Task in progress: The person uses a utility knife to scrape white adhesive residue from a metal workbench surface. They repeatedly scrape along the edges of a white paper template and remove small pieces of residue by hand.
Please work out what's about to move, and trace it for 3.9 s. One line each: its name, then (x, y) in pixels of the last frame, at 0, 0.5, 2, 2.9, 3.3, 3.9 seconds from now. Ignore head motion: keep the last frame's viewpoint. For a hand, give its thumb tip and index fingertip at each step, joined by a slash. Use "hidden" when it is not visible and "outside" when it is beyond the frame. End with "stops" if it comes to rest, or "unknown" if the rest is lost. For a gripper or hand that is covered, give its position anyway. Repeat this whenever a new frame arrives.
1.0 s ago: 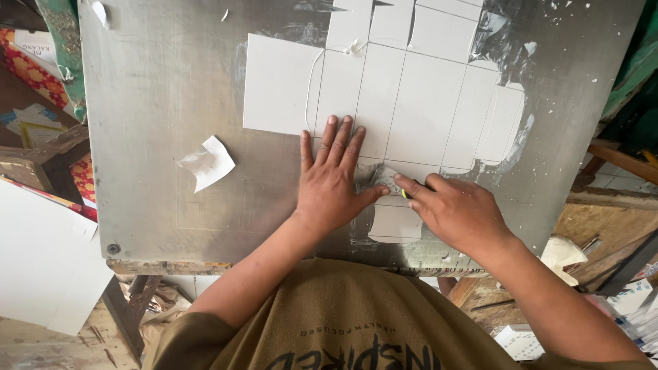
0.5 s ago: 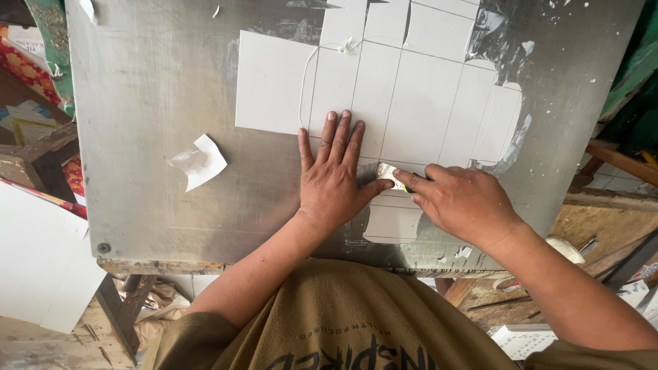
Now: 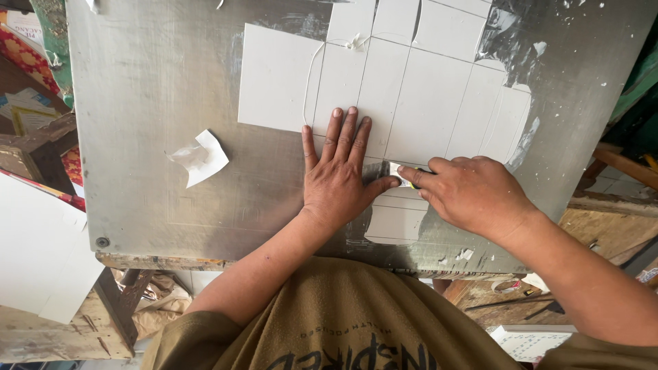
yellow and black utility knife: (411, 181) (406, 165) (396, 196) (355, 215) (358, 195) (342, 218)
left hand: (400, 185)/(367, 121) (400, 181)/(365, 121) (334, 156)/(323, 156) (354, 203)/(308, 125) (349, 189)/(307, 125) (343, 212)/(310, 129)
right hand: (423, 195)/(405, 169) (428, 180)/(408, 167) (410, 212)/(391, 182) (360, 239)/(359, 197) (375, 206)/(357, 176) (342, 244)/(348, 201)

